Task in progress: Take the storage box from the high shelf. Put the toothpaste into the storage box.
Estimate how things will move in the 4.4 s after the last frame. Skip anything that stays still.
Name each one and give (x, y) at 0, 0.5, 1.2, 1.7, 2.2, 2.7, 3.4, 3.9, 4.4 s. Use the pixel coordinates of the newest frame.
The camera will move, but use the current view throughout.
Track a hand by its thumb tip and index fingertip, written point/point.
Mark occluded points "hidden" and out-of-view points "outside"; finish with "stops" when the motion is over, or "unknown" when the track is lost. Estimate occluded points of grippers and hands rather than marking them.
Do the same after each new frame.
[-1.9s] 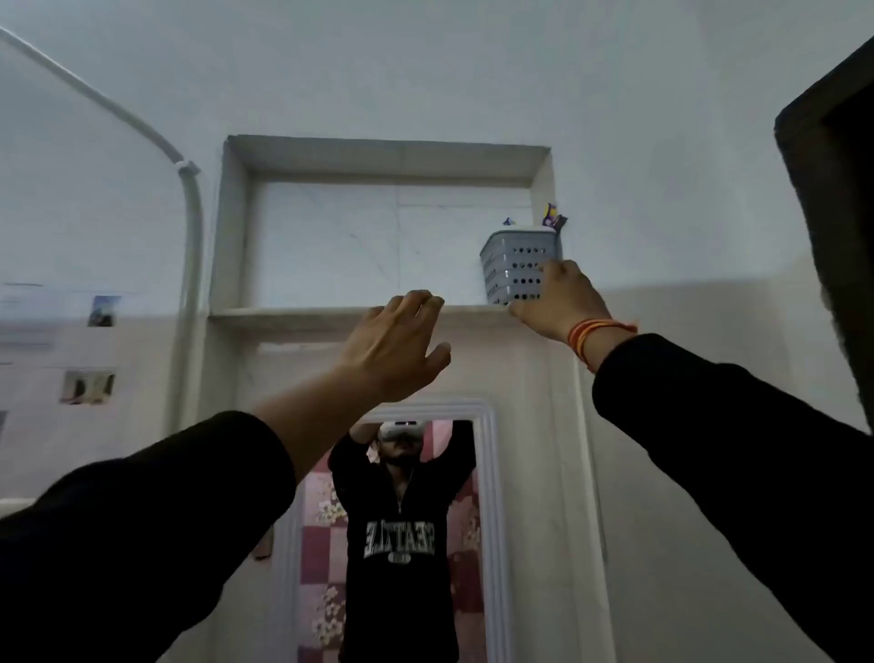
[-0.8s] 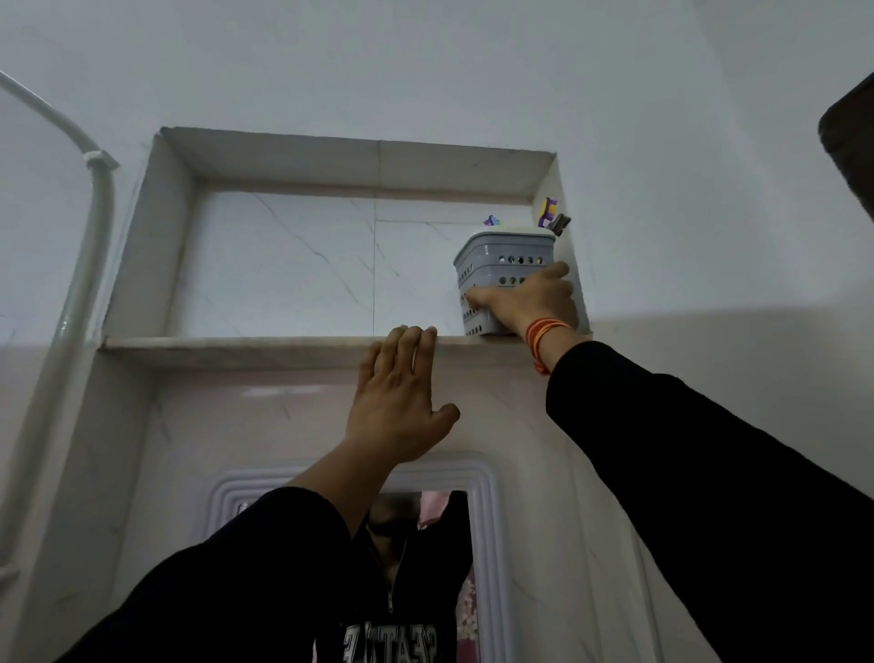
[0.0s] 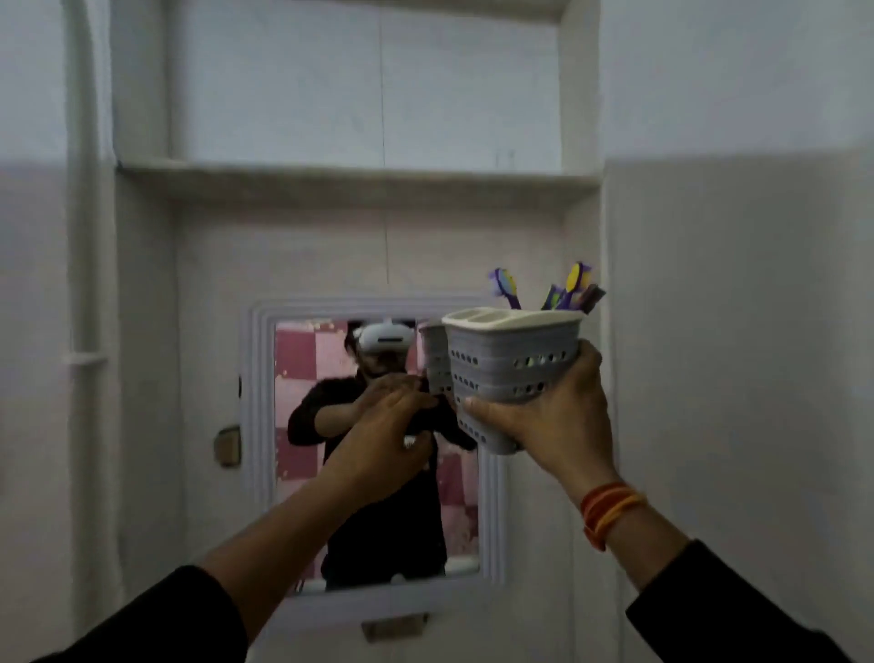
grey perforated storage box: (511, 372) outside outside outside outside outside outside outside outside
left hand: (427, 433)/(436, 401) outside outside outside outside outside outside outside outside
right hand: (461, 401)/(554, 343) outside outside outside outside outside outside outside outside

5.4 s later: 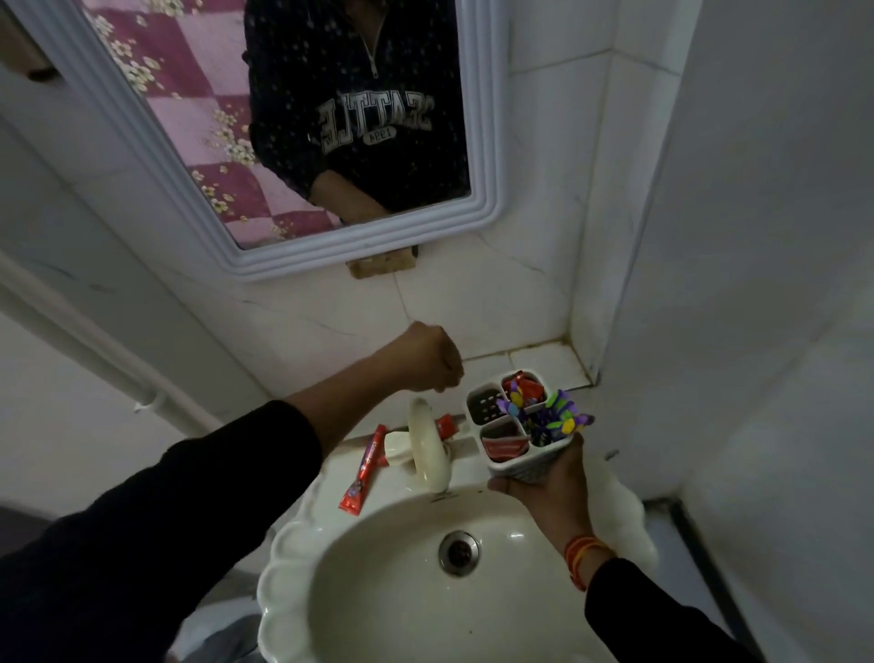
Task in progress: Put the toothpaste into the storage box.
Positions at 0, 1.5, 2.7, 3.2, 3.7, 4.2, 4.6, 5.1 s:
red toothpaste tube with red cap: (442, 428) (479, 373) (509, 433) (507, 433) (506, 435) (509, 438) (507, 435) (501, 433)
slim red toothpaste tube: (365, 470) (365, 470) (362, 438) (452, 386) (485, 408) hidden hidden hidden
large red Closeup toothpaste tube: (346, 405) (346, 405) (346, 405) (352, 402) (358, 399) (364, 395) (403, 361) (480, 390)
left hand: (458, 381)/(459, 375) (483, 354)/(485, 332) (367, 452)/(359, 446) (456, 373)/(455, 353) (388, 385)/(388, 377) (357, 421)/(342, 391) (394, 356)/(394, 344) (479, 380)/(476, 361)

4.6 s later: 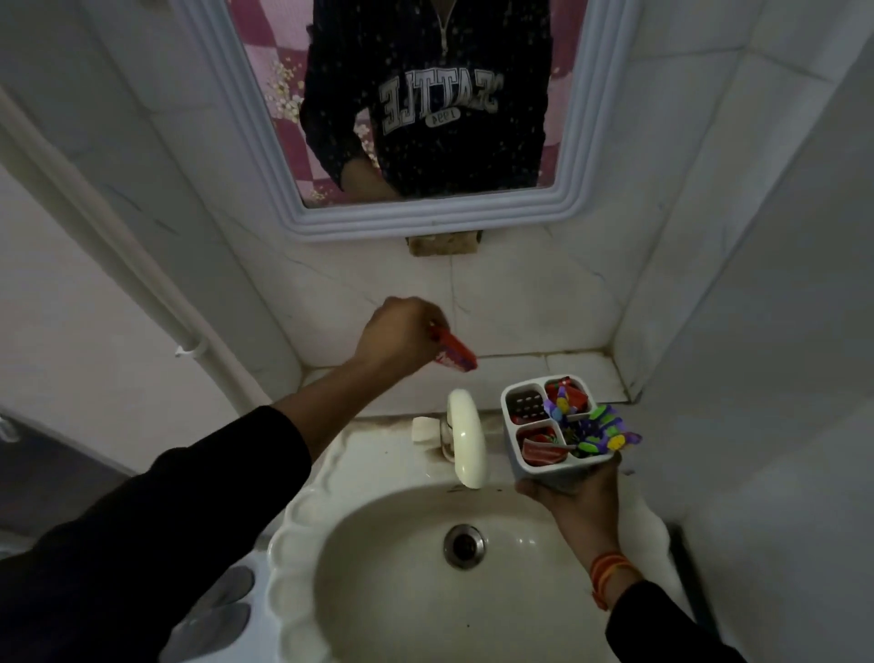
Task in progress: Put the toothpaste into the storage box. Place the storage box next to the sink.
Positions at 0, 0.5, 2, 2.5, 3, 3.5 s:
grey perforated storage box: (557, 432) (556, 433) (554, 433) (582, 399) (603, 361) (604, 363)
small red toothpaste tube: (575, 398) (573, 397) (573, 397) (602, 364) (626, 328) (628, 325)
red and purple toothpaste tube: (542, 451) (538, 449) (535, 446) (558, 409) (580, 359) (584, 353)
red toothpaste tube with red cap: (538, 439) (534, 436) (533, 434) (556, 397) hidden hidden
large red Closeup toothpaste tube: (449, 347) (529, 390) (534, 384) (557, 334) (576, 298) (578, 296)
left hand: (439, 341)/(440, 328) (526, 379)/(525, 360) (513, 377)/(518, 352) (539, 349)/(533, 348) (563, 329)/(574, 327) (547, 340)/(552, 343)
right hand: (513, 490)/(574, 434) (514, 490)/(574, 435) (514, 491)/(574, 433) (528, 446)/(597, 408) (559, 397)/(618, 362) (590, 403)/(628, 374)

